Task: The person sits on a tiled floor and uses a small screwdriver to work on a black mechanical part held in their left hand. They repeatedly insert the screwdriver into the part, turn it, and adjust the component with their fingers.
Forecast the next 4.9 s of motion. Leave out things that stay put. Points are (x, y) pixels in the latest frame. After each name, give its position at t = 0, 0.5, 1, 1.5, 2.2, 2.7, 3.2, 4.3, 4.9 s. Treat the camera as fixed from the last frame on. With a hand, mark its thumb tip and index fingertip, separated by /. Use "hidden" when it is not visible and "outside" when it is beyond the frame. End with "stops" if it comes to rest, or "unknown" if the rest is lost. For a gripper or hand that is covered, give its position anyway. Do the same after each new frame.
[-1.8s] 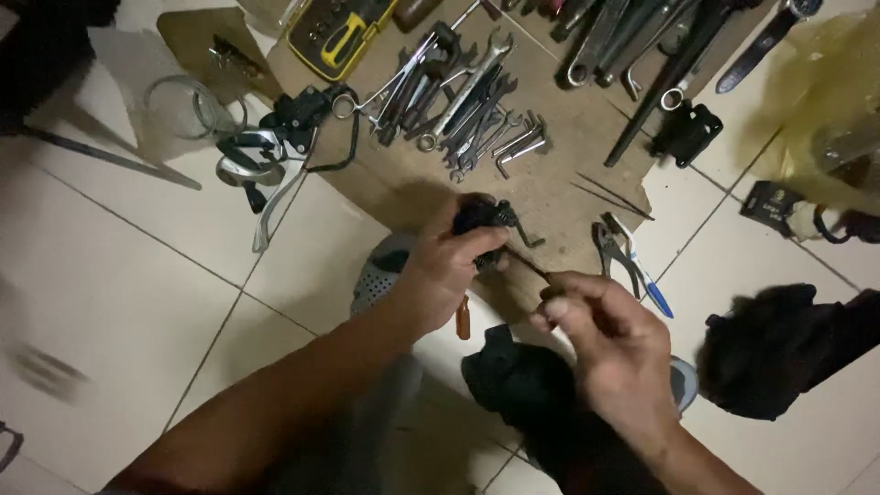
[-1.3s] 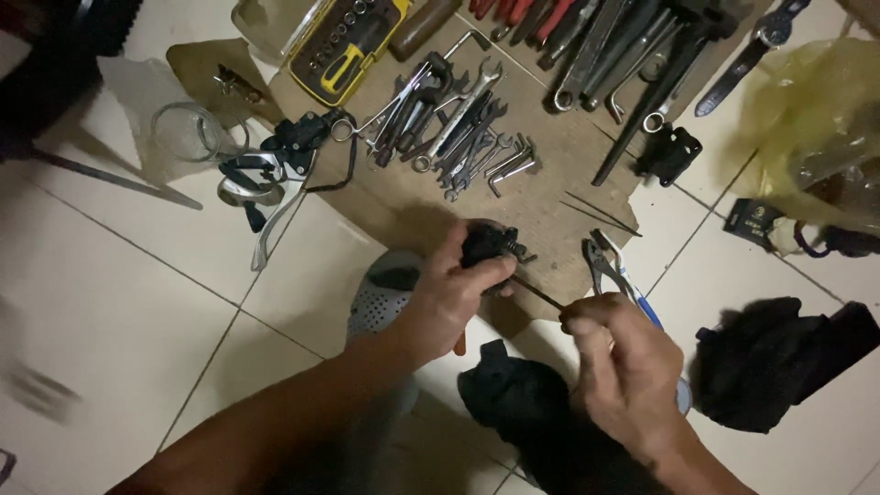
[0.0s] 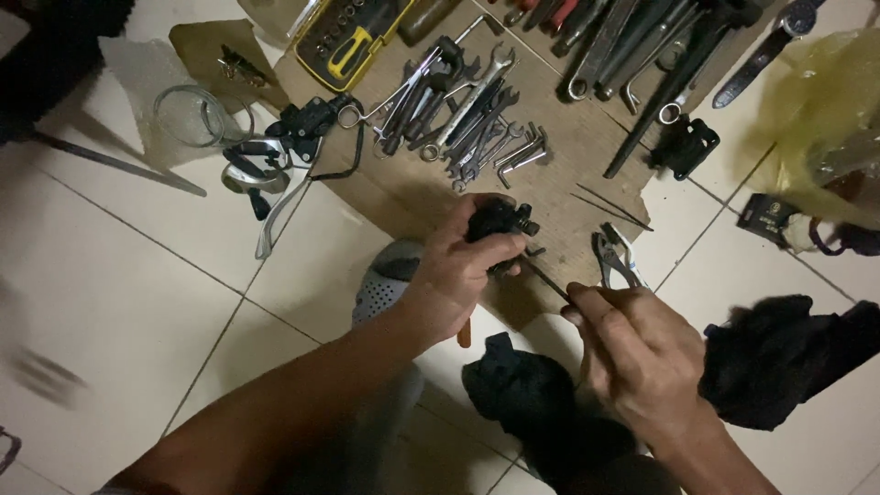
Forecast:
black mechanical part (brake caliper): (500, 228) (502, 236) (504, 235) (533, 263) (545, 277) (552, 282) (575, 283) (567, 296) (564, 293)
left hand: (516, 244)/(507, 207) (501, 218)/(511, 212) (486, 213)/(498, 218) (529, 277)/(524, 228) (545, 235)/(561, 251) (553, 242)/(562, 268) (561, 285)/(567, 238) (562, 279)/(579, 271) (558, 253)/(569, 267)
right hand: (568, 302)/(573, 290) (572, 303)/(570, 293) (560, 306)/(560, 302) (519, 308)/(561, 236) (536, 325)/(566, 241) (551, 331)/(566, 239) (582, 342)/(583, 243) (570, 341)/(581, 268) (580, 333)/(572, 262)

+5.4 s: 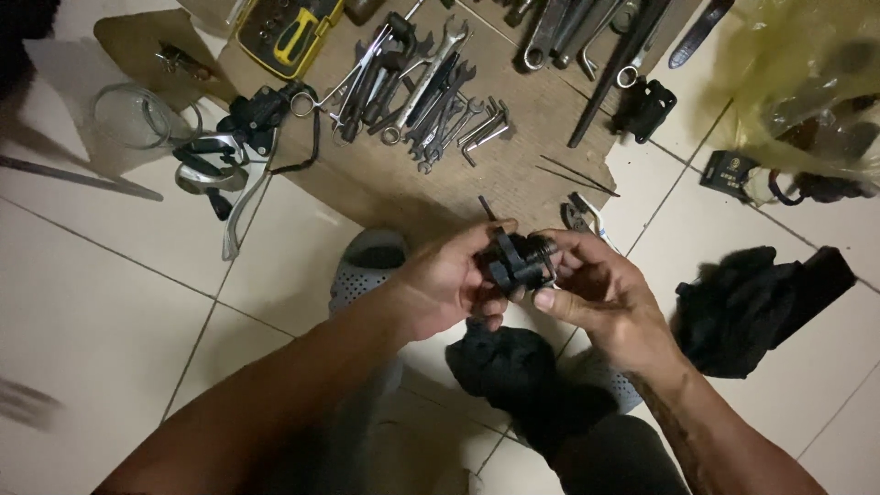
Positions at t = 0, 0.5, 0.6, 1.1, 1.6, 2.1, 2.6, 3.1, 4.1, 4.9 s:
black mechanical part (brake caliper): (520, 263) (527, 259) (525, 256) (522, 254) (483, 247) (464, 236) (455, 234) (460, 235) (467, 241) (468, 246)
small thin dark screwdriver: hidden hidden hidden hidden hidden (523, 245) (533, 254) (533, 259) stops
left hand: (508, 219)/(523, 261) (530, 230)/(532, 233) (523, 214)/(531, 246) (522, 209)/(536, 254) (493, 193)/(507, 226) (471, 169)/(466, 224) (467, 169)/(463, 221) (478, 165)/(474, 222) (475, 196)/(493, 222) (478, 207)/(494, 219)
right hand: (525, 306)/(524, 237) (536, 279)/(521, 255) (532, 281)/(528, 253) (532, 274)/(514, 253) (493, 296)/(512, 279) (519, 275)/(518, 269) (542, 282)/(536, 252) (554, 279)/(543, 256) (563, 276)/(562, 266) (567, 276)/(569, 267)

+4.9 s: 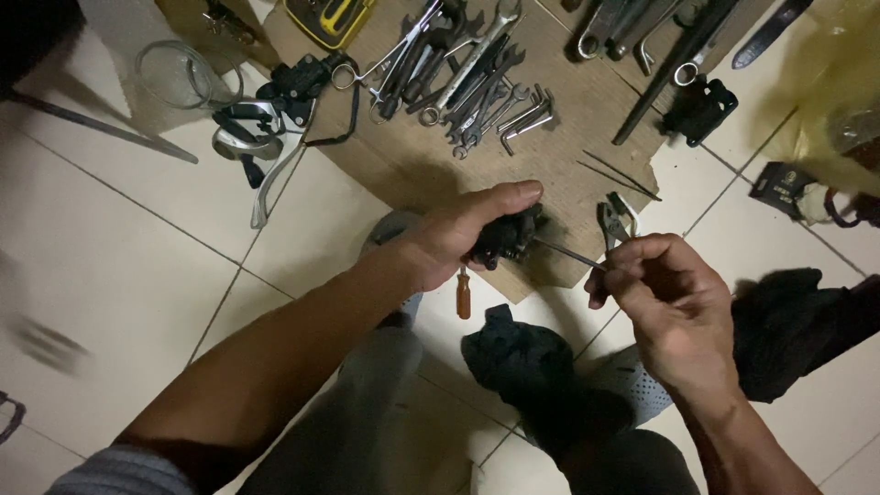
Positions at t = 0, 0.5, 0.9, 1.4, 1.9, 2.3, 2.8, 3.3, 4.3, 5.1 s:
left hand: (525, 194)/(537, 209) (532, 199)/(529, 217) (527, 213)/(519, 218) (541, 208)/(537, 217) (518, 190)/(534, 194) (524, 184)/(536, 190) (517, 163)/(537, 186) (515, 191)/(518, 219) (521, 168)/(522, 209) (522, 176)/(522, 217)
right hand: (610, 276)/(613, 266) (612, 280)/(611, 267) (605, 272)/(588, 264) (596, 276)/(582, 279) (609, 268)/(589, 263) (581, 292)/(578, 296) (607, 269)/(599, 263) (604, 264)/(597, 259) (612, 265)/(609, 260) (607, 269)/(607, 259)

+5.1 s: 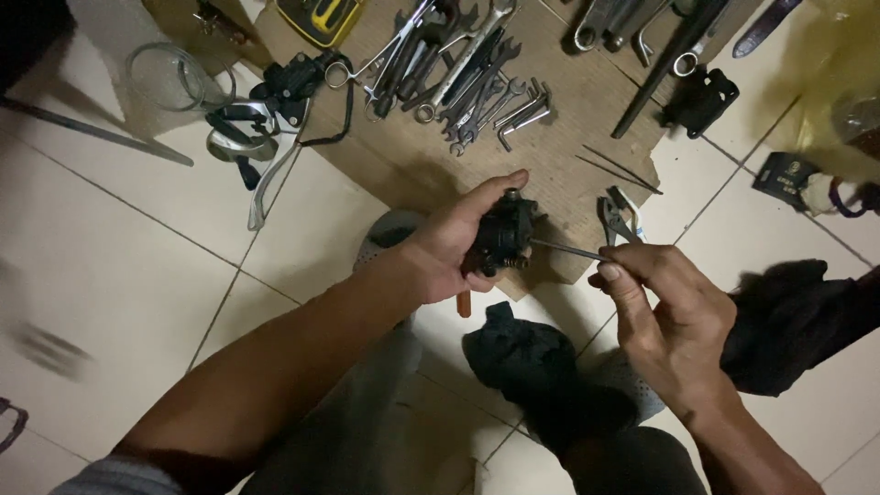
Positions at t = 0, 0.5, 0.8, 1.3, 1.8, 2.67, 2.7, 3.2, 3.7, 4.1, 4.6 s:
black mechanical part (brake caliper): (505, 232) (505, 233) (502, 240) (501, 237) (503, 233) (505, 220) (506, 219) (507, 215) (526, 225) (528, 226) (533, 223)
small thin dark screwdriver: (577, 252) (579, 254) (585, 264) (577, 266) (575, 263) (590, 227) (592, 221) (544, 257) hidden hidden hidden
left hand: (518, 173)/(519, 215) (517, 173)/(525, 200) (522, 183)/(539, 191) (524, 183)/(507, 237) (524, 182)/(530, 209) (505, 163)/(509, 208) (504, 163)/(505, 211) (513, 164)/(509, 211) (537, 179)/(530, 219) (544, 250)/(537, 199) (539, 219)/(516, 177)
right hand: (606, 267)/(605, 257) (611, 271)/(610, 259) (635, 262)/(606, 263) (610, 280)/(601, 280) (610, 279)/(599, 278) (626, 241)/(622, 240) (632, 240)/(629, 236) (561, 281)/(567, 273) (578, 212)/(555, 218) (550, 248)/(568, 206) (542, 263)/(571, 207)

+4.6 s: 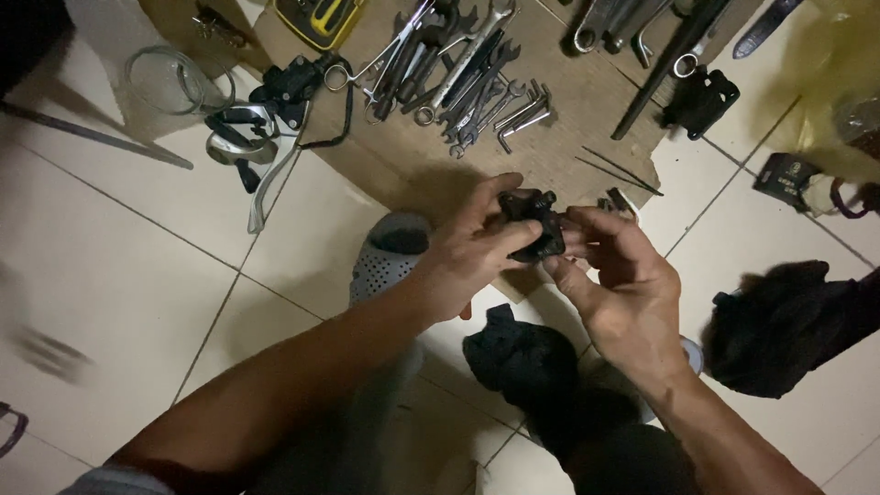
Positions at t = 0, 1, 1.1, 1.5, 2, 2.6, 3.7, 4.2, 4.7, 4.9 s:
black mechanical part (brake caliper): (532, 226) (542, 227) (542, 228) (541, 235) (545, 239) (543, 244) (533, 258) (505, 233) (500, 204) (498, 191)
small thin dark screwdriver: hidden hidden hidden hidden hidden hidden hidden (547, 259) (562, 262) (569, 263)
left hand: (539, 222)/(516, 179) (548, 240)/(541, 189) (547, 244)/(543, 196) (552, 250)/(550, 206) (561, 255)/(545, 205) (549, 256)/(543, 207) (542, 258)/(550, 222) (518, 239)/(511, 204) (517, 195)/(524, 189) (511, 182)/(513, 172)
right hand: (541, 266)/(570, 209) (556, 270)/(580, 219) (558, 278)/(577, 227) (554, 288)/(566, 234) (556, 287)/(574, 234) (555, 295)/(571, 240) (559, 303)/(570, 265) (598, 281)/(597, 253) (565, 292)/(563, 270) (577, 296)/(572, 276)

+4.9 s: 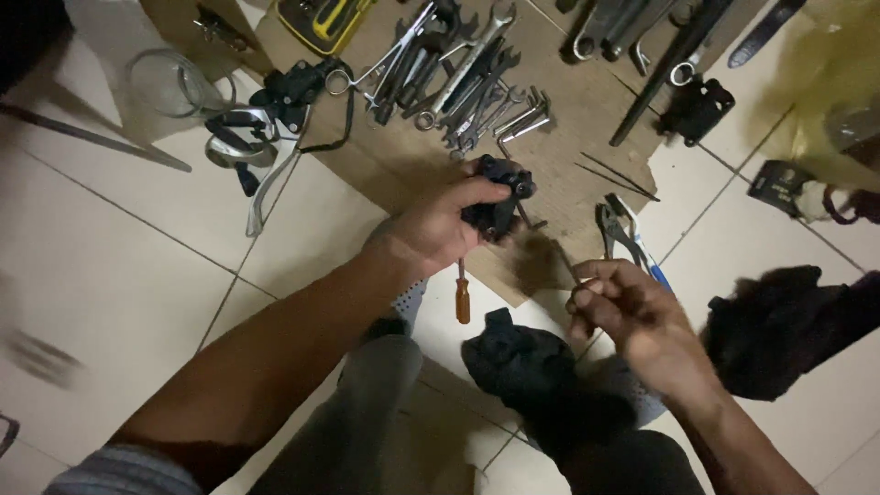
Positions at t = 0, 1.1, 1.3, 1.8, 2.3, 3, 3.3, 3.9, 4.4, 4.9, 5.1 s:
black mechanical part (brake caliper): (499, 197) (533, 197) (530, 198) (526, 199) (522, 203) (539, 208) (558, 210) (558, 225) (544, 230) (550, 220) (550, 222)
small thin dark screwdriver: (569, 268) (575, 254) (572, 253) (565, 251) (563, 254) (586, 271) (602, 269) (584, 271) (573, 276) (609, 257) (615, 268)
left hand: (512, 188)/(513, 177) (559, 211)/(549, 173) (554, 209)/(544, 172) (552, 205)/(539, 172) (541, 214)/(539, 181) (546, 216)/(557, 188) (575, 223)/(577, 191) (572, 239)/(565, 204) (562, 246)/(542, 212) (566, 209)/(557, 195) (556, 206)/(556, 201)
right hand: (577, 301)/(571, 281) (584, 275)/(580, 269) (582, 275)/(580, 271) (572, 276)/(569, 271) (575, 275)/(570, 274) (620, 308)/(587, 272) (632, 295)/(616, 285) (588, 281)/(567, 293) (572, 282)/(562, 312) (643, 302)/(603, 271) (665, 328)/(619, 285)

